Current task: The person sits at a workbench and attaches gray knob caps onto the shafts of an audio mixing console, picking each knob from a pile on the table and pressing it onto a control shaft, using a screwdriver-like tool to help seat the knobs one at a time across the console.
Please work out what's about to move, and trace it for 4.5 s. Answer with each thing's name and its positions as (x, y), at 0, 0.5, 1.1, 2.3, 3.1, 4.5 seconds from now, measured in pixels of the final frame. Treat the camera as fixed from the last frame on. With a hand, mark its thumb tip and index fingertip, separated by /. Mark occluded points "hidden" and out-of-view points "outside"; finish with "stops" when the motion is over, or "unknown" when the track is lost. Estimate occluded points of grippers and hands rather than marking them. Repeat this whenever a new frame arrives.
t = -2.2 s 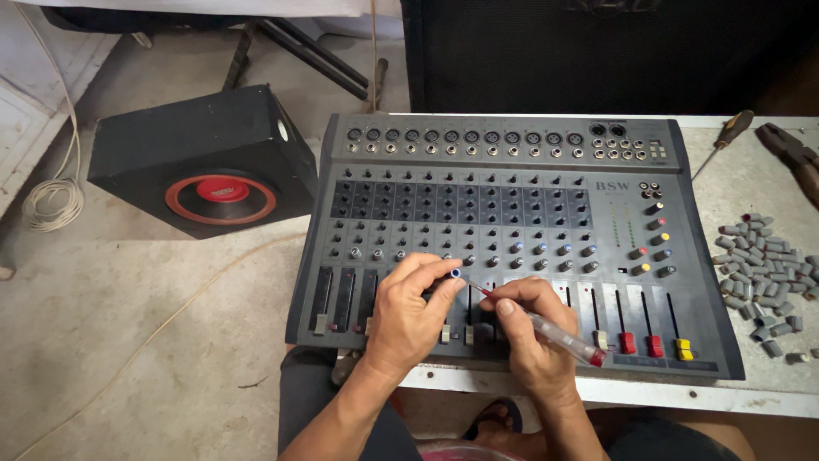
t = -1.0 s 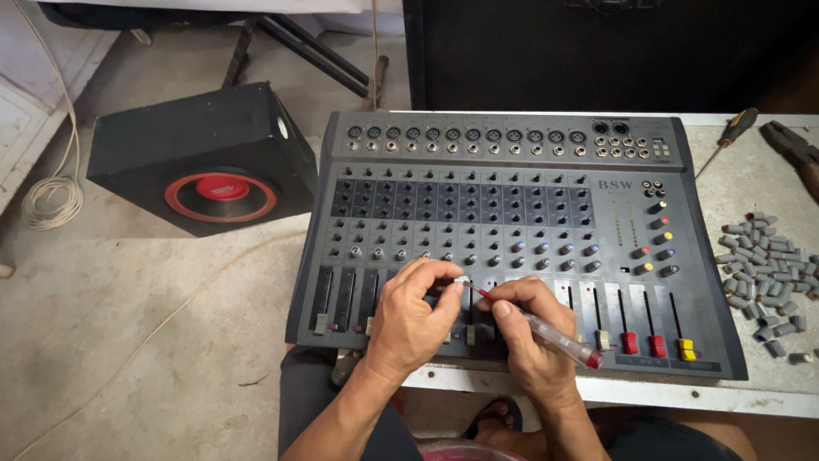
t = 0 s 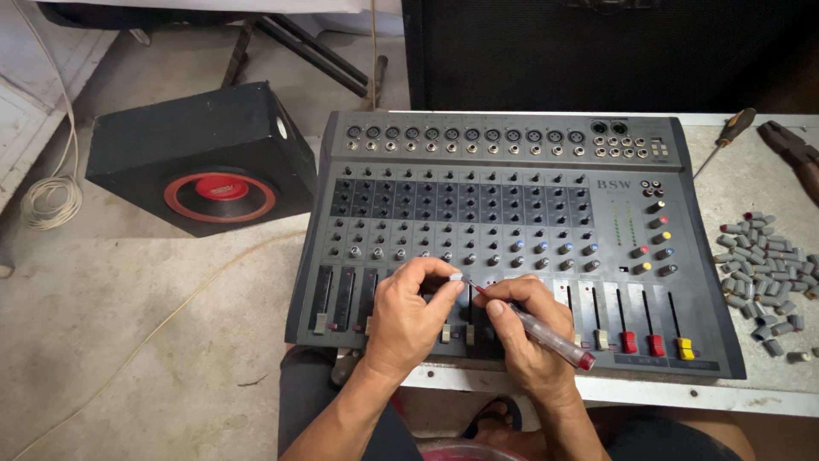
left hand: (458, 282)/(448, 273) (455, 283)/(452, 269) (455, 284)/(454, 270) (455, 285)/(455, 271) (451, 279)/(455, 268) (459, 288)/(465, 266)

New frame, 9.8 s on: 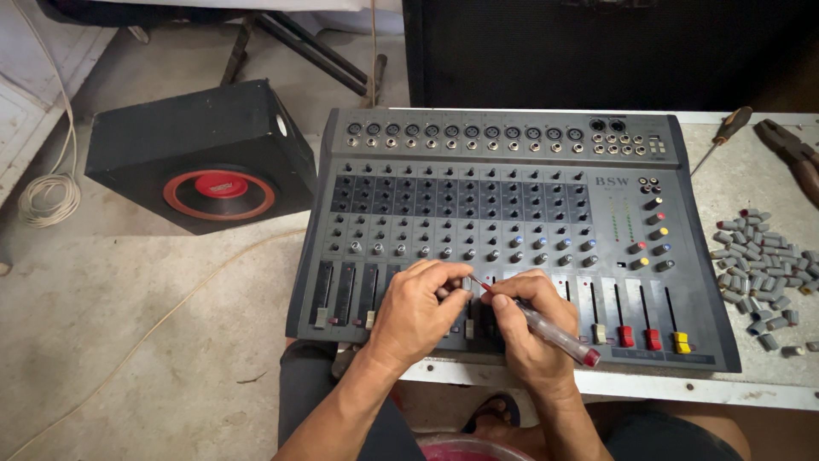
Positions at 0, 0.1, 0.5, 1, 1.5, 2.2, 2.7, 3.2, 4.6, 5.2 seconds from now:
clear and red tester screwdriver: (535, 321) (534, 321) (536, 322) (543, 317) (538, 307) (573, 275) (568, 277) stops
gray knob cap with blue top: (466, 283) (466, 283) (463, 282) (450, 268) (455, 261) (469, 246) (493, 233) (496, 229) (495, 235) (490, 236)
left hand: (465, 292)/(467, 270) (465, 292)/(466, 270) (465, 293)/(465, 270) (455, 278)/(458, 259) (456, 274)/(456, 255) (459, 247)/(472, 233) (491, 238)/(490, 223) (488, 230)/(487, 222) (483, 240)/(490, 228) (481, 235)/(485, 233)
right hand: (499, 295)/(498, 294) (498, 294)/(498, 293) (500, 299)/(499, 300) (509, 293)/(505, 295) (507, 285)/(504, 287) (539, 252)/(536, 249) (533, 257)/(530, 255) stops

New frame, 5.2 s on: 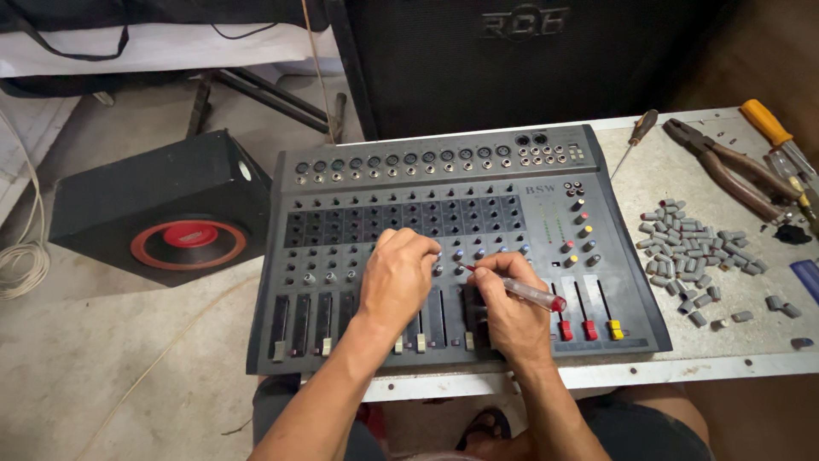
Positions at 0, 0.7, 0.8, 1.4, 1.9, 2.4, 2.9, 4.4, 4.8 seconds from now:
clear and red tester screwdriver: (516, 288) (585, 294) (602, 299) (644, 328) (728, 362) (760, 371) (756, 364) (632, 327) (695, 327)
gray knob cap with blue top: (801, 342) (801, 342) (801, 342) (801, 342) (801, 342) hidden hidden hidden (579, 298)
left hand: (432, 253)/(436, 251) (438, 261)/(442, 249) (454, 271)/(457, 260) (583, 321)/(587, 308) (642, 315)/(641, 303) (701, 319)/(701, 312) (735, 320)/(738, 308) (531, 297)/(538, 281) (571, 298)/(586, 289)
right hand: (482, 272)/(479, 271) (559, 267)/(560, 259) (576, 267)/(578, 262) (624, 295)/(625, 287) (719, 328)/(725, 319) (760, 342)/(779, 342) (756, 348)/(789, 346) (610, 292)/(633, 289) (681, 308)/(697, 306)

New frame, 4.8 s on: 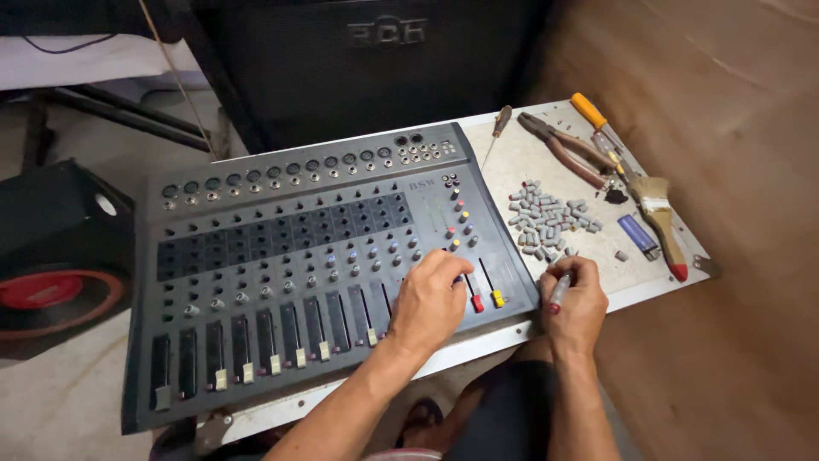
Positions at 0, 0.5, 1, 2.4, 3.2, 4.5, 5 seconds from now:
clear and red tester screwdriver: (562, 284) (535, 296) (391, 292) (374, 297) (371, 302) (377, 296) (377, 294)
gray knob cap with blue top: (459, 278) (369, 304) (276, 291) (284, 291) (283, 299) stops
left hand: (459, 280)/(469, 269) (390, 292)/(386, 282) (296, 291)/(290, 282) (290, 297)/(297, 285) (297, 300)/(298, 289) (305, 306)/(306, 293) (301, 305)/(305, 291)
right hand: (550, 271)/(561, 267) (507, 259)/(506, 249) (382, 287)/(368, 273) (384, 300)/(379, 291) (377, 304)/(372, 294) (381, 298)/(379, 289) (385, 295)/(381, 287)

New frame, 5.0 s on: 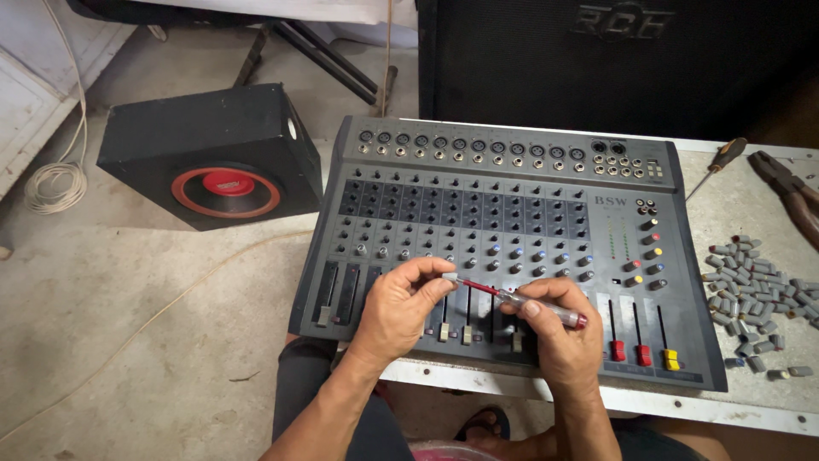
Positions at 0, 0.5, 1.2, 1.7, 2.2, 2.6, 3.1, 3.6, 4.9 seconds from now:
clear and red tester screwdriver: (521, 301) (518, 300) (519, 299) (523, 299) (525, 299) (525, 299) (528, 283) stops
gray knob cap with blue top: (449, 277) (443, 272) (445, 271) (443, 274) (451, 278) (452, 278) (447, 262) (469, 244) (471, 246)
left hand: (447, 284)/(453, 272) (443, 282)/(444, 268) (447, 279)/(444, 269) (454, 281)/(444, 270) (458, 285)/(447, 275) (459, 285)/(448, 274) (449, 270)/(449, 254) (470, 246)/(468, 239) (466, 242)/(471, 235)
right hand: (531, 306)/(526, 295) (529, 304)/(525, 294) (528, 303)/(525, 294) (533, 304)/(530, 294) (534, 302)/(531, 293) (533, 302)/(530, 294) (528, 286)/(534, 279) (520, 284)/(526, 278) (523, 285)/(527, 281)

